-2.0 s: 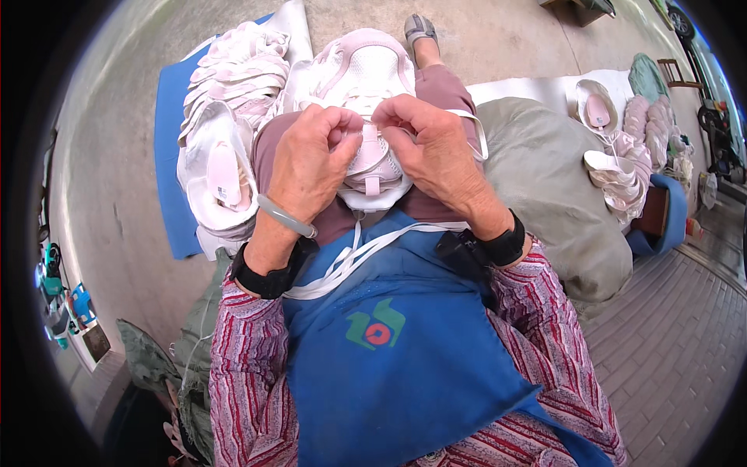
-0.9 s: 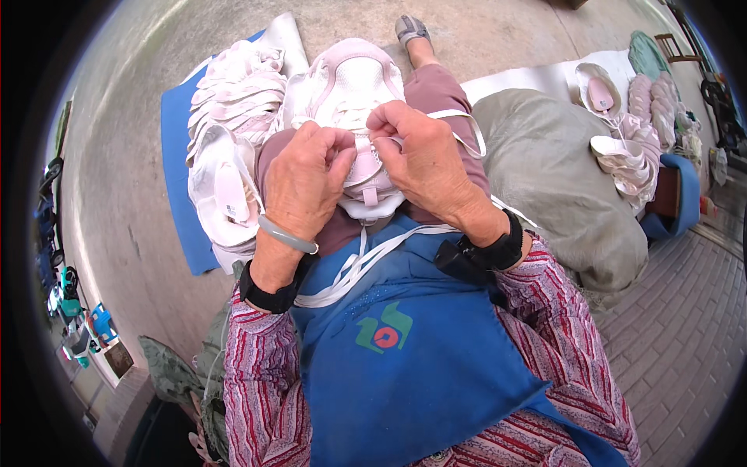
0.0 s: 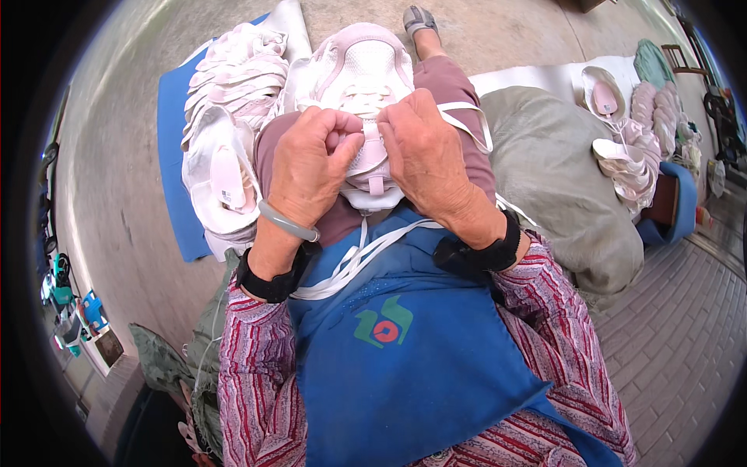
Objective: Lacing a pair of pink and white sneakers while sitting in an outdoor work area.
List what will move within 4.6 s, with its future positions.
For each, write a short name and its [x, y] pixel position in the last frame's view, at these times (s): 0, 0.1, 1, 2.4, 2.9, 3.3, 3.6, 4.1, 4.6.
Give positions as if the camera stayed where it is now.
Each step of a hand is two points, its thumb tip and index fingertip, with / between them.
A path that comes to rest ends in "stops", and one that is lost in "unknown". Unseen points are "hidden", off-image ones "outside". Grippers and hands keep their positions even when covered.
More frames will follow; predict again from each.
white shoelace: [369, 112] [368, 114] [356, 120] [377, 121] [367, 126] stops
left hand: [358, 142]/[354, 129] [358, 140]/[354, 128] [120, 213]/[123, 218] [354, 129]/[348, 120] [325, 119]/[323, 123] [335, 120]/[323, 124] [323, 148]/[316, 145] [299, 163]/[303, 144] [304, 155]/[316, 152]
right hand: [385, 132]/[390, 126] [387, 134]/[389, 127] [371, 214]/[383, 221] [408, 144]/[417, 128] [422, 145]/[416, 136] [439, 138]/[433, 131] [445, 143]/[436, 132] [451, 174]/[454, 158] [441, 166]/[442, 161]

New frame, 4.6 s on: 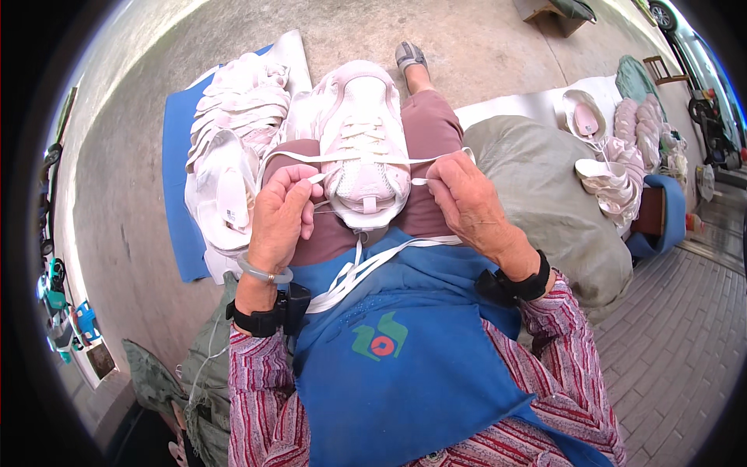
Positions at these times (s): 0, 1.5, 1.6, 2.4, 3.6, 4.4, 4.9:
pink and white sneaker: [364, 144] [366, 143] [366, 143] [366, 143] [360, 128] [362, 132] [362, 139]
white shoelace: [364, 155] [365, 150] [365, 150] [366, 145] [355, 137] [360, 140] [361, 153]
left hand: [306, 177]/[317, 175] [324, 158]/[320, 159] [325, 160]/[321, 161] [328, 176]/[325, 149] [328, 172]/[328, 155] [324, 166]/[322, 152] [324, 180]/[321, 167]
right hand: [428, 188]/[428, 184] [395, 161]/[402, 159] [397, 161]/[404, 159] [407, 170]/[403, 153] [343, 166]/[350, 160] [339, 167]/[346, 164] [354, 196]/[360, 194]

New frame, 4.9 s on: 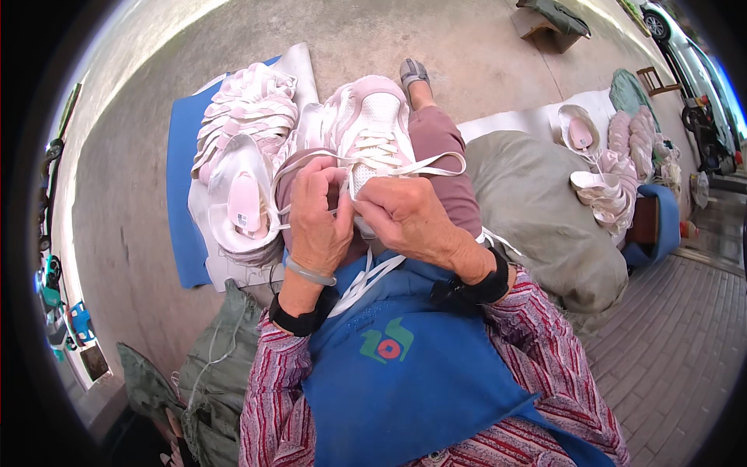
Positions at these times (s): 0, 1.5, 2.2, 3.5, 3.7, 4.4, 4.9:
white shoelace: [376, 162] [373, 166] [374, 177] [377, 173] [376, 171] [370, 172] [379, 166]
left hand: [339, 187]/[337, 175] [404, 241]/[404, 235] [251, 213]/[264, 227] [306, 202]/[326, 220] [371, 209]/[379, 217] [366, 186]/[375, 196] [351, 193]/[361, 202]
right hand: [369, 202]/[374, 201] [396, 213]/[398, 210] [447, 206]/[443, 214] [444, 199]/[445, 180] [446, 190]/[455, 169] [440, 215]/[450, 210] [487, 151]/[482, 139]

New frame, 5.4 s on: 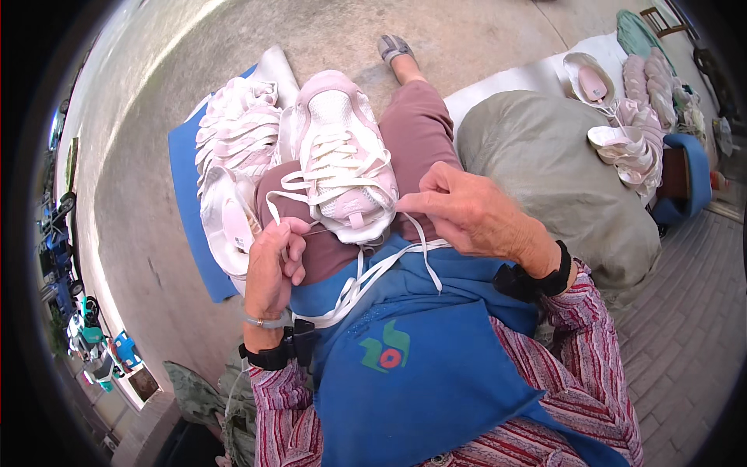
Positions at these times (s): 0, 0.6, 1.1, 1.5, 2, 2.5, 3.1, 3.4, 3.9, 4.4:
left hand: [286, 221]/[303, 226] [244, 222]/[262, 220] [270, 219]/[294, 223] [271, 205]/[287, 198] [251, 198]/[260, 189] [289, 209]/[298, 196] [312, 217]/[308, 206] [309, 197]/[305, 191] [311, 192]/[305, 192] [316, 186]/[308, 183]
right hand: [435, 211]/[407, 203] [453, 178]/[441, 170] [431, 224]/[417, 215] [435, 214]/[425, 210] [405, 181]/[405, 174] [401, 176]/[408, 177] [390, 184]/[400, 184] [395, 188]/[398, 175] [398, 193]/[393, 171] [393, 198]/[387, 183]

